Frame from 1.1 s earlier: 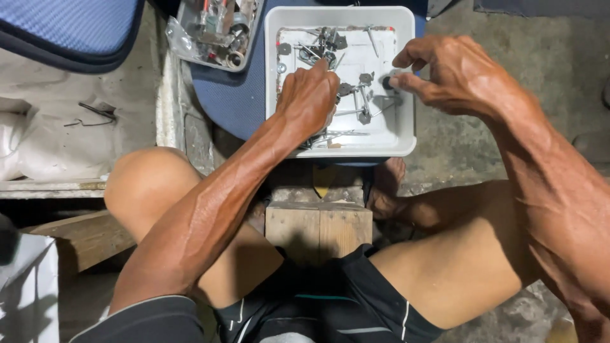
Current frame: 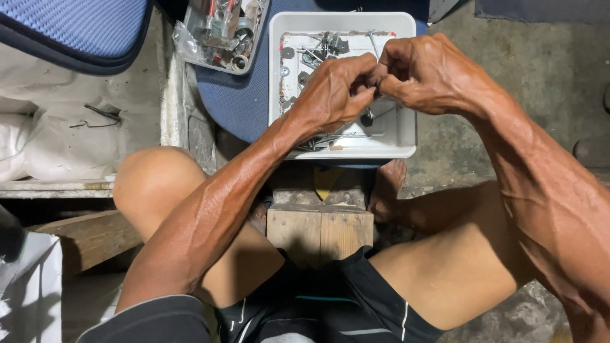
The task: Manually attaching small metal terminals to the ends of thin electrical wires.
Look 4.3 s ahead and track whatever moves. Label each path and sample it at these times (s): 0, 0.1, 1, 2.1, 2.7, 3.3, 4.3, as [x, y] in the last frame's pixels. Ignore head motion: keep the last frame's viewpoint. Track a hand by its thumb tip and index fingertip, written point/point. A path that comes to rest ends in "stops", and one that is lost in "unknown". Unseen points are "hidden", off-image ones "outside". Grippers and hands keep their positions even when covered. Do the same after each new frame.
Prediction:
metal nail with washer: [377, 80] [381, 79] [395, 86] [371, 83] hidden hidden hidden
metal nail with washer: hidden hidden hidden hidden [364, 68] [376, 50] [372, 80]
left hand: [370, 84]/[372, 89] [374, 84]/[370, 87] [392, 93]/[389, 88] [308, 81]/[323, 105] [350, 42]/[349, 49] [372, 50]/[363, 47] [305, 94]/[310, 102]
right hand: [391, 79]/[398, 85] [390, 72]/[390, 80] [397, 74]/[396, 85] [390, 76]/[389, 62] [364, 76]/[371, 79] [393, 54]/[395, 67] [387, 81]/[393, 54]

